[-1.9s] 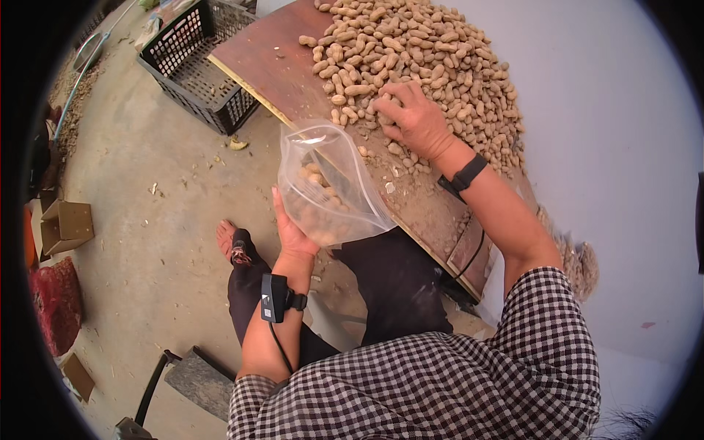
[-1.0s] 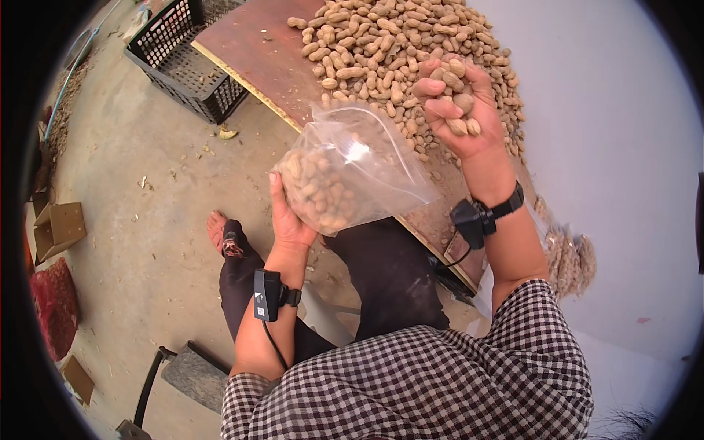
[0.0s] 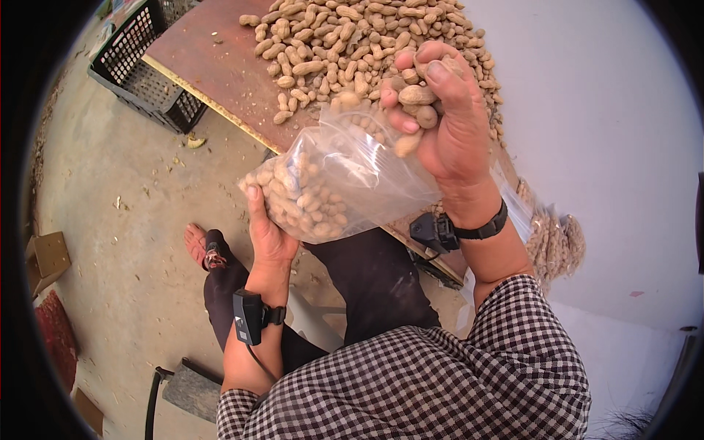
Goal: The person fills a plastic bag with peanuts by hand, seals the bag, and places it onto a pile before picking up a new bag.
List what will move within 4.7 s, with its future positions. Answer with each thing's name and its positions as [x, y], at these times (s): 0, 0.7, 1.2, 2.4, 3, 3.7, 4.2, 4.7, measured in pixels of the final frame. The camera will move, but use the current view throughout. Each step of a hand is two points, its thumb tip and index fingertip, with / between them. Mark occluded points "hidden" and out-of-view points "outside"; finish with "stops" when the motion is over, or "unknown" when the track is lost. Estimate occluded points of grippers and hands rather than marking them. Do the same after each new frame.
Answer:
clear plastic zip bag: [333, 178] [336, 182] [325, 179] [293, 173] [301, 173] [310, 183] [293, 193] [293, 189]
handful of peanuts: [418, 97] [382, 146] hidden hidden hidden hidden hidden hidden
handful of peanuts: hidden hidden hidden [305, 79] [369, 79] hidden hidden hidden
left hand: [248, 186]/[282, 164] [247, 184]/[283, 160] [243, 184]/[277, 162] [217, 193]/[254, 164] [223, 189]/[258, 160] [220, 192]/[260, 163] [211, 196]/[251, 167] [212, 196]/[250, 167]
right hand: [438, 68]/[422, 57] [398, 151]/[386, 109] [470, 67]/[441, 46] [313, 85]/[298, 75] [363, 77]/[340, 67] [385, 168]/[358, 143] [337, 123]/[324, 90] [335, 98]/[321, 88]

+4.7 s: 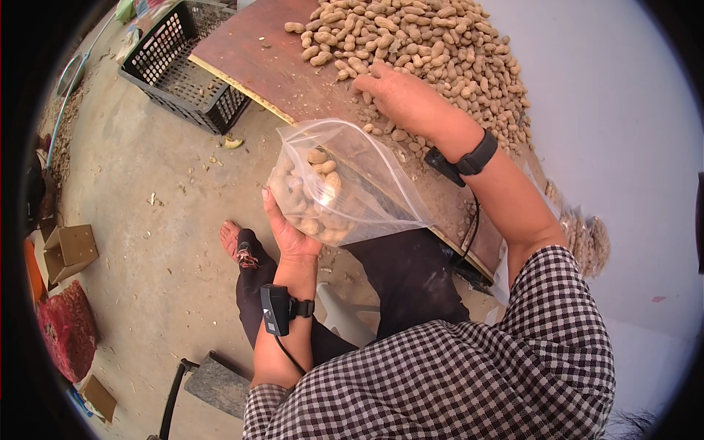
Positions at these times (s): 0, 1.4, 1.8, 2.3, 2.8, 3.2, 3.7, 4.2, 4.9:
handful of peanuts: [368, 99] [404, 123] [395, 124] [402, 122] [414, 125] hidden hidden hidden hidden
right hand: [378, 101]/[365, 92] [400, 141]/[402, 112] [392, 134]/[393, 112] [405, 128]/[395, 110] [419, 141]/[406, 97] [416, 163]/[402, 124] [422, 152]/[421, 120] [422, 155]/[417, 132] [420, 147]/[421, 132]

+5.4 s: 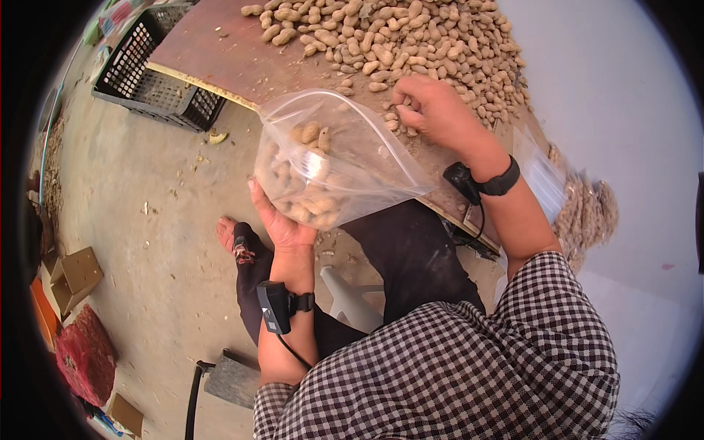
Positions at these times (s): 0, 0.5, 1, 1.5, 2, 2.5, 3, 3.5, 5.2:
clear plastic zip bag: [330, 161] [334, 168] [337, 175] [348, 167] [343, 158] [344, 152] [346, 160] [349, 167] [311, 292]
handful of peanuts: [407, 104] [382, 156] [391, 172] hidden hidden hidden hidden hidden hidden
handful of peanuts: hidden hidden hidden hidden [413, 114] [420, 114] [455, 104] [428, 133] hidden
left hand: [249, 181]/[279, 151] [253, 175]/[288, 148] [257, 174]/[295, 148] [254, 175]/[291, 149] [251, 177]/[283, 149] [251, 175]/[282, 149] unknown
right hand: [402, 111]/[403, 101] [407, 176]/[410, 166] [403, 190]/[402, 183] [437, 160]/[423, 136] [405, 122]/[407, 105] [412, 121]/[405, 105] [460, 94]/[455, 82] [423, 153]/[417, 121] [463, 150]/[464, 125]

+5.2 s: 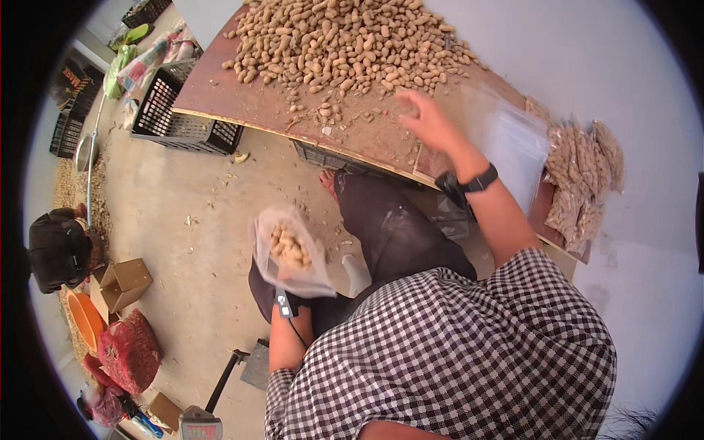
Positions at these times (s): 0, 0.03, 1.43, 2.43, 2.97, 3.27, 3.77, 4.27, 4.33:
clear plastic zip bag: [289, 251] [288, 260] [331, 275] [330, 274] [340, 288] [342, 293] [338, 272] [352, 300] [352, 304]
handful of peanuts: hidden hidden [428, 93] [370, 326] hidden hidden hidden hidden hidden
left hand: [271, 228]/[290, 210] [269, 235]/[288, 217] [310, 277]/[318, 254] [282, 286]/[308, 255] [286, 289]/[309, 263] [294, 291]/[318, 270] [282, 287]/[312, 253] [289, 285]/[316, 255] [288, 286]/[316, 258]
right hand: [399, 118]/[396, 98] [401, 111]/[400, 89] [420, 75]/[409, 69] [373, 335]/[355, 323] [374, 391]/[357, 384] [371, 394]/[351, 387] [372, 332]/[361, 326] [381, 315]/[367, 312] [381, 319]/[366, 320]

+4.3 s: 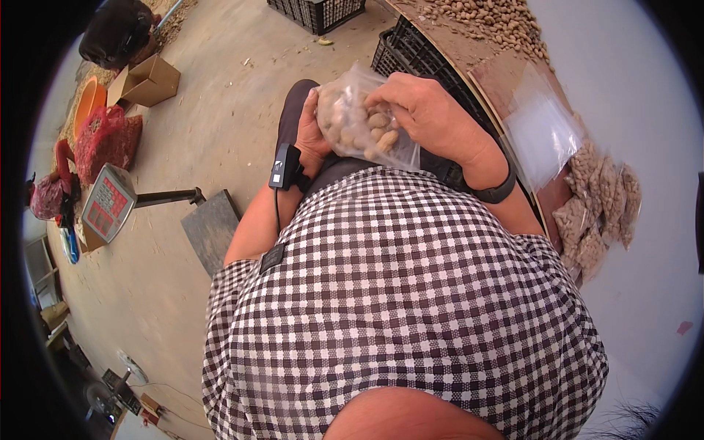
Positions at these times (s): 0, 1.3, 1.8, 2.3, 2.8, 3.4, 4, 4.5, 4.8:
clear plastic zip bag: [362, 118] [307, 139] [307, 137] [331, 137] [328, 144] [322, 150] [310, 157] [308, 162] [307, 163]
left hand: [314, 87]/[352, 86] [245, 168]/[271, 137] [277, 164]/[262, 126] [284, 149]/[287, 135] [275, 164]/[280, 153] [287, 167]/[287, 151] [292, 161]/[290, 151] [294, 164]/[293, 156] [294, 169]/[293, 159]
right hand: [391, 107]/[378, 99] [330, 88]/[328, 95] [329, 104]/[322, 111] [373, 103]/[356, 103] [376, 107]/[361, 110] [367, 123]/[364, 119] [339, 152]/[317, 131] [317, 150]/[309, 138] [319, 160]/[316, 151]

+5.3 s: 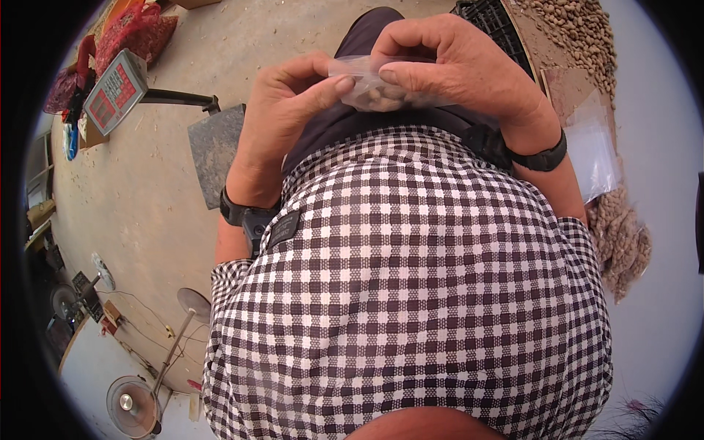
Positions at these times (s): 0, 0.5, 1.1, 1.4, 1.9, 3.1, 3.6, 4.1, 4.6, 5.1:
left hand: [349, 81]/[353, 85] [355, 82]/[358, 84] [352, 80]/[355, 82] [355, 82]/[356, 82] [357, 81]/[358, 82] [360, 80]/[372, 73] [365, 82]/[377, 78] [368, 85]/[366, 93] [371, 87]/[377, 89] [367, 84]/[374, 82]
right hand: [388, 75]/[381, 70] [398, 69]/[395, 42] [410, 73]/[421, 56] [414, 67]/[415, 50] [410, 73]/[416, 62] [400, 71]/[405, 62] [401, 73]/[406, 69] [399, 77]/[406, 70] [399, 83]/[405, 76] [394, 85]/[404, 75]

